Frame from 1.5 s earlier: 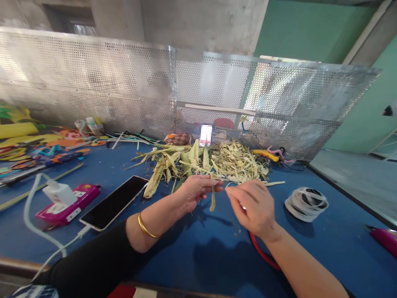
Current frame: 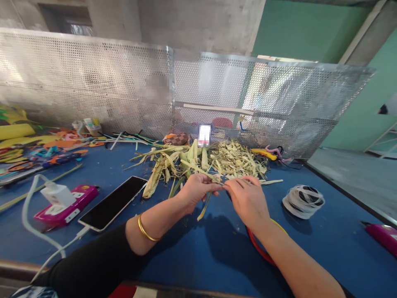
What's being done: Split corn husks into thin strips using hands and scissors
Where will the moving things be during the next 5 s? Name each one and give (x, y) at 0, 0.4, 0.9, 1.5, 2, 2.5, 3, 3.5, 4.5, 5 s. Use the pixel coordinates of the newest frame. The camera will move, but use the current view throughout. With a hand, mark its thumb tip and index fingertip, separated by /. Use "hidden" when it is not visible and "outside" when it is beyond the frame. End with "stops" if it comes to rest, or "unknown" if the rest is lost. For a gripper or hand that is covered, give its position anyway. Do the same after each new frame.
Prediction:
knotted corn husk strips: (214, 185) (215, 184) (223, 192) (226, 200) (229, 208) (221, 191) (215, 188) (213, 183) (221, 197) (226, 212)
left hand: (223, 185)/(222, 187) (222, 188)/(221, 191) (230, 193)/(225, 200) (230, 201)/(226, 208) (238, 206)/(234, 218) (227, 185)/(229, 196) (224, 185)/(223, 186) (219, 182)/(219, 181) (229, 189)/(224, 206) (234, 213)/(234, 221)
right hand: (225, 185)/(225, 186) (232, 182)/(233, 191) (227, 182)/(224, 191) (232, 178)/(235, 190) (223, 188)/(225, 194) (242, 176)/(237, 173) (216, 203)/(208, 202) (217, 198)/(212, 192) (234, 181)/(228, 183) (221, 185)/(227, 193)

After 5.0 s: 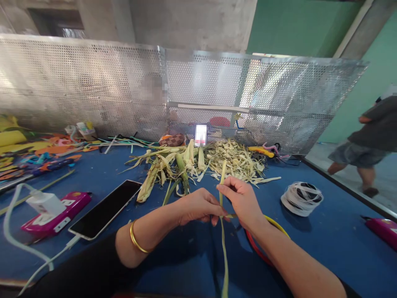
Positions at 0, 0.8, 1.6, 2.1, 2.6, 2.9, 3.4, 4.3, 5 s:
knotted corn husk strips: (222, 214) (214, 191) (209, 189) (208, 188) (208, 183) (210, 185) (202, 169) (212, 172) (211, 171)
left hand: (230, 215)/(230, 223) (216, 185)/(217, 192) (215, 184)/(213, 182) (215, 180)/(212, 183) (215, 180)/(212, 185) (218, 186)/(213, 189) (206, 169)/(204, 168) (206, 183)/(211, 170) (207, 168)/(214, 170)
right hand: (216, 186)/(222, 194) (214, 195)/(221, 209) (206, 204)/(204, 205) (207, 207)/(201, 205) (220, 184)/(218, 176) (220, 187)/(223, 197) (219, 174)/(216, 180) (218, 181)/(218, 193) (225, 176)/(225, 188)

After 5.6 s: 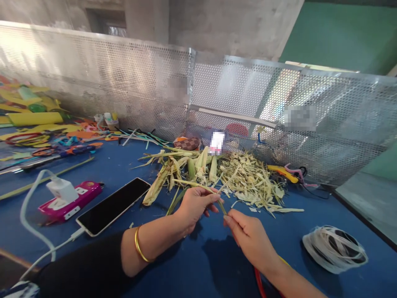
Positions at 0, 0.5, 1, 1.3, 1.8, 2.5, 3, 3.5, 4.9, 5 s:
knotted corn husk strips: (220, 199) (227, 217) (230, 247) (231, 250) (217, 210) (220, 213) (228, 212) (214, 200) stops
left hand: (222, 197)/(222, 200) (232, 215)/(231, 223) (235, 250)/(234, 256) (240, 248)/(234, 259) (220, 201)/(225, 210) (225, 201)/(230, 210) (234, 210)/(235, 217) (220, 202)/(218, 204) (226, 202)/(221, 203) (226, 202)/(221, 202)
right hand: (222, 218)/(227, 232) (237, 202)/(234, 209) (232, 206)/(228, 209) (229, 209)/(230, 217) (225, 237)/(217, 233) (216, 241)/(207, 236) (229, 205)/(229, 214) (227, 215)/(218, 214) (235, 214)/(231, 216) (228, 221)/(224, 227)

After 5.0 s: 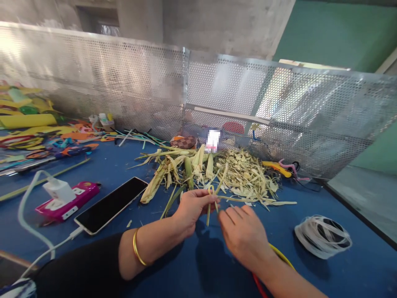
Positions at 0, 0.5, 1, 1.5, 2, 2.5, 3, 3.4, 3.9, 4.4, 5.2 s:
knotted corn husk strips: (213, 195) (218, 199) (219, 200) (224, 213) (231, 232) (231, 238) (222, 209) (219, 207) (217, 207) (215, 206) (220, 211)
left hand: (221, 197)/(216, 197) (224, 202)/(222, 204) (222, 203)/(219, 203) (220, 219)/(224, 225) (226, 241)/(230, 245) (241, 250)/(230, 254) (227, 216)/(222, 223) (228, 210)/(222, 215) (221, 203)/(220, 205) (219, 199)/(219, 203) (229, 206)/(222, 210)
right hand: (223, 215)/(220, 220) (232, 200)/(229, 202) (228, 208)/(230, 218) (224, 210)/(222, 212) (233, 203)/(237, 212) (226, 205)/(229, 212) (228, 206)/(233, 217) (222, 216)/(217, 213) (212, 249)/(203, 237) (213, 255)/(201, 241) (229, 199)/(226, 207)

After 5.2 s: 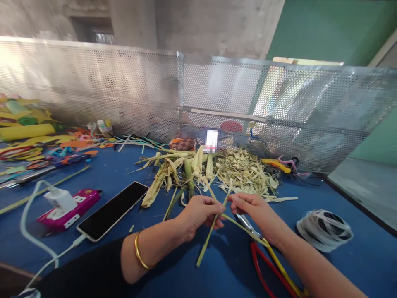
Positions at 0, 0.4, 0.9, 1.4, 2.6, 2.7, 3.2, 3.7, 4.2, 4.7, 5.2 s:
knotted corn husk strips: (221, 211) (225, 220) (223, 214) (230, 229) (216, 198) (219, 202) (225, 215) (226, 219) (231, 230) (229, 227) (219, 212)
left hand: (229, 206)/(223, 210) (237, 220)/(229, 225) (233, 213)/(226, 222) (236, 236)/(232, 246) (222, 191)/(221, 198) (224, 197)/(220, 200) (234, 209)/(228, 217) (237, 221)/(228, 227) (238, 235)/(236, 247) (234, 227)/(232, 237) (224, 213)/(227, 218)
right hand: (229, 199)/(227, 206) (228, 201)/(234, 210) (237, 194)/(236, 200) (225, 205)/(225, 213) (229, 206)/(229, 203) (229, 207)/(231, 216) (235, 199)/(231, 207) (233, 199)/(232, 208) (229, 207)/(231, 212) (234, 207)/(233, 213) (231, 212)/(226, 213)

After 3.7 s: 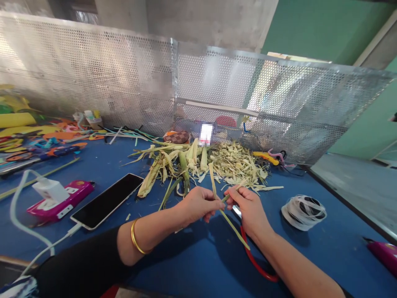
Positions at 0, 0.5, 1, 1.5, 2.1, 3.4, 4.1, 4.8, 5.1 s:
knotted corn husk strips: (220, 204) (223, 214) (222, 212) (213, 199) (216, 198) (215, 197) (215, 198) (216, 199) (217, 196)
black smartphone in a pale case: (108, 201) (108, 201) (108, 201) (108, 201) (108, 201) (136, 210) (114, 196) (119, 192) (111, 202)
left hand: (229, 206)/(221, 212) (230, 219)/(228, 229) (227, 212)/(225, 221) (218, 200)/(220, 204) (120, 213)/(102, 189) (119, 232)/(100, 194) (124, 202)/(106, 186) (128, 196)/(113, 181) (209, 200)/(208, 200)
right hand: (227, 187)/(225, 195) (222, 194)/(224, 199) (227, 194)/(226, 199) (224, 199)/(220, 200) (223, 197)/(222, 200) (219, 204)/(218, 205) (217, 206)/(216, 207) (219, 202)/(218, 209) (221, 200)/(220, 205)

